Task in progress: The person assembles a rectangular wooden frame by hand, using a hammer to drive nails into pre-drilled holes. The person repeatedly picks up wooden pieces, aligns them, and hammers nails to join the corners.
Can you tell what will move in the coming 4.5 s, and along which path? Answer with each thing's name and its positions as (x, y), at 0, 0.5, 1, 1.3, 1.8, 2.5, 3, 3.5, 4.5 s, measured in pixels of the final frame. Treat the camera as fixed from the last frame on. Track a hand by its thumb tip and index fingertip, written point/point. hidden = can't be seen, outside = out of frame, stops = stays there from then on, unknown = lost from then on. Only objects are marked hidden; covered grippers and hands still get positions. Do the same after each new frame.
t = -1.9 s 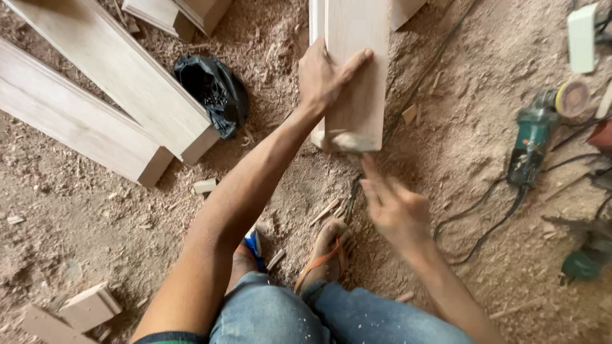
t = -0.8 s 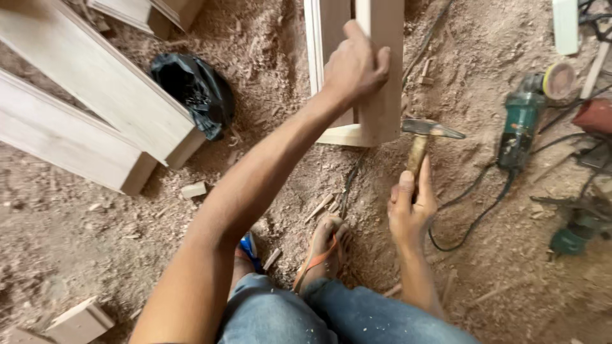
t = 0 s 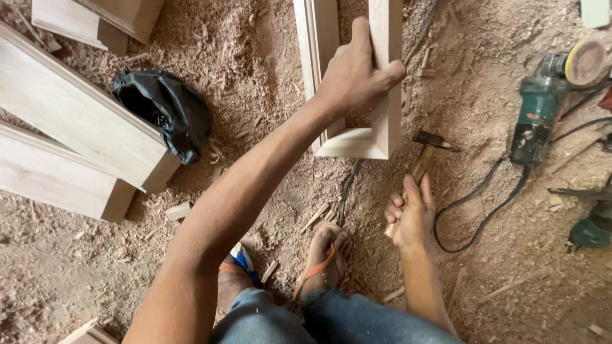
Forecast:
hammer with wooden handle: (424, 162) (414, 157) hidden hidden hidden (473, 231) outside outside hidden
rectangular wooden frame: (350, 72) (352, 76) outside outside hidden outside outside hidden hidden
left hand: (394, 63)/(374, 40) (416, 97)/(382, 74) (334, 177)/(355, 137) (370, 155)/(394, 143) unknown
right hand: (407, 180)/(418, 166) (398, 180)/(401, 171) (381, 157)/(387, 168) (377, 128)/(381, 133) (474, 150)/(473, 140) (564, 236)/(579, 208) outside unknown

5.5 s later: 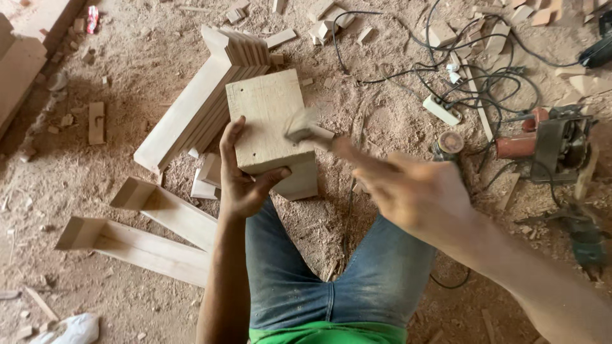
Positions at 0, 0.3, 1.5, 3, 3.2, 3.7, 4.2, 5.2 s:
hammer with wooden handle: (330, 141) (367, 135) (413, 154) (259, 171) (266, 169) (315, 191) (410, 179) (378, 181)
rectangular wooden frame: (274, 136) (244, 145) (211, 160) (306, 169) (310, 169) (298, 164) (246, 131) (278, 246)
left hand: (288, 173)/(239, 120) (211, 181)/(181, 144) (139, 120)/(149, 113) (191, 169)/(246, 142) (196, 167)/(250, 140) (213, 152)/(245, 133) (147, 70)/(177, 66) (260, 230)/(253, 247)
right hand: (358, 170)/(347, 132) (387, 172)/(387, 137) (412, 170)/(415, 155) (332, 199)/(291, 158) (335, 204)/(288, 174) (361, 234)/(348, 195) (412, 210)/(416, 185) (374, 195)/(385, 183)

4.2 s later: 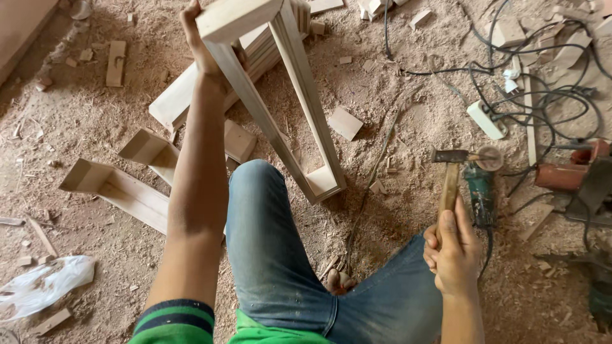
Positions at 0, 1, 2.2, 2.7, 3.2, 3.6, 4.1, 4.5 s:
hammer with wooden handle: (450, 183) (410, 174) (417, 194) (407, 192) (406, 194) (392, 181) (348, 134) (335, 141)
rectangular wooden frame: (277, 96) (291, 216) (317, 190) stops
left hand: (186, 14)/(215, 13) (279, 201)/(269, 215) (229, 180)/(228, 180) (320, 153)/(319, 148) (330, 138)/(332, 130) (332, 139)/(335, 139) (328, 143)/(328, 140) (326, 143)/(328, 136)
right hand: (446, 216)/(454, 190) (404, 189)/(415, 177) (408, 216)/(422, 203) (399, 213)/(410, 199) (397, 215)/(408, 203) (382, 202)/(392, 188) (350, 161)/(360, 143) (343, 162)/(347, 146)

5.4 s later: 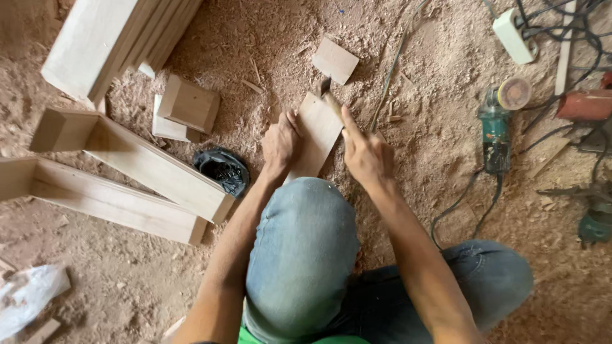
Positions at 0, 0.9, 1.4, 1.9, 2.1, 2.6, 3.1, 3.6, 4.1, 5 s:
hammer with wooden handle: (334, 102) (329, 115) (326, 115) (406, 130) (421, 138) (417, 147) (374, 138) (374, 141) (391, 172) (390, 131)
rectangular wooden frame: (309, 153) (321, 159) (321, 159) (321, 159) (321, 159) (321, 159) (321, 159) (321, 159) (325, 153) (318, 151)
left hand: (290, 114)/(289, 124) (219, 171)/(218, 172) (207, 172)/(207, 169) (293, 145)/(294, 134) (356, 119)/(355, 116) (352, 109)/(350, 110) (345, 113)/(346, 106) (343, 113)/(350, 101) (318, 112)/(330, 82) (330, 166)/(324, 132)
right hand: (342, 133)/(346, 108) (338, 146)/(342, 120) (335, 145)/(340, 118) (390, 158)/(403, 142) (404, 167)/(415, 149) (405, 176)/(417, 155) (375, 165)/(386, 146) (377, 168)/(390, 149) (376, 163)/(388, 143) (393, 159)/(402, 138)

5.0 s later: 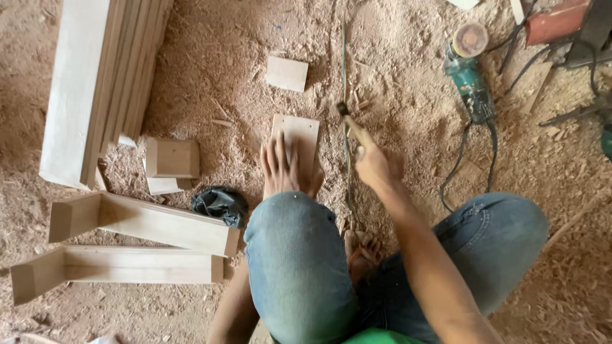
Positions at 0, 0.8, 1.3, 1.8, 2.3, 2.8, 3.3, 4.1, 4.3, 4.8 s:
hammer with wooden handle: (351, 122) (359, 136) (360, 137) (360, 135) (367, 137) (352, 124) (346, 142) (342, 154) (344, 151) (352, 151)
rectangular wooden frame: (295, 162) (260, 193) (264, 186) (284, 196) (271, 213) (265, 225) (268, 229) (262, 246) (256, 243) (290, 237)
left hand: (306, 174)/(288, 145) (253, 228)/(228, 210) (251, 231)/(231, 209) (257, 255)/(250, 228) (293, 229)/(276, 205) (297, 224)/(293, 220) (306, 227)/(299, 224) (307, 226)/(298, 190) (309, 230)/(307, 195) (292, 223)/(293, 223)
right hand: (363, 147)/(365, 125) (373, 163)/(374, 134) (373, 160)/(375, 136) (375, 161)/(375, 135) (379, 157)/(382, 135) (368, 146)/(366, 132) (359, 158)/(357, 148) (343, 173)/(345, 159) (345, 171)/(348, 157) (350, 173)/(355, 157)

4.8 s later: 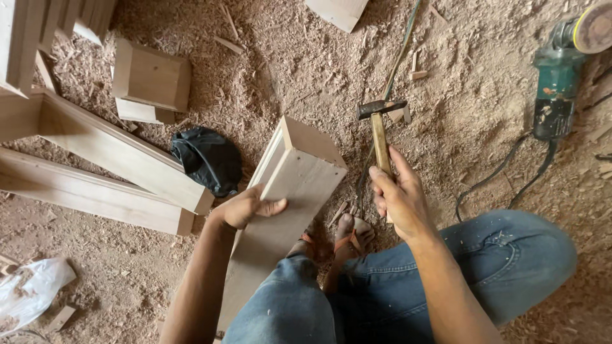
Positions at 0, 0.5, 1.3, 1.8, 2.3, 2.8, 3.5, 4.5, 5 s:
hammer with wooden handle: (381, 139) (378, 139) (382, 140) (378, 142) (378, 145) (380, 149) (389, 154) stops
rectangular wooden frame: (277, 215) (268, 201) stops
left hand: (283, 203)/(282, 194) (247, 171)/(246, 175) (222, 154)/(222, 129) (189, 122)/(188, 119) (193, 159)/(176, 135) (157, 144)/(157, 146) (162, 150)/(169, 147) (173, 140)/(174, 138) (241, 110)/(244, 111)
right hand: (372, 171)/(379, 143) (369, 173)/(378, 147) (372, 177)/(384, 150) (370, 177)/(383, 155) (370, 180)/(387, 158) (373, 184)/(390, 162) (378, 183)/(393, 163) stops

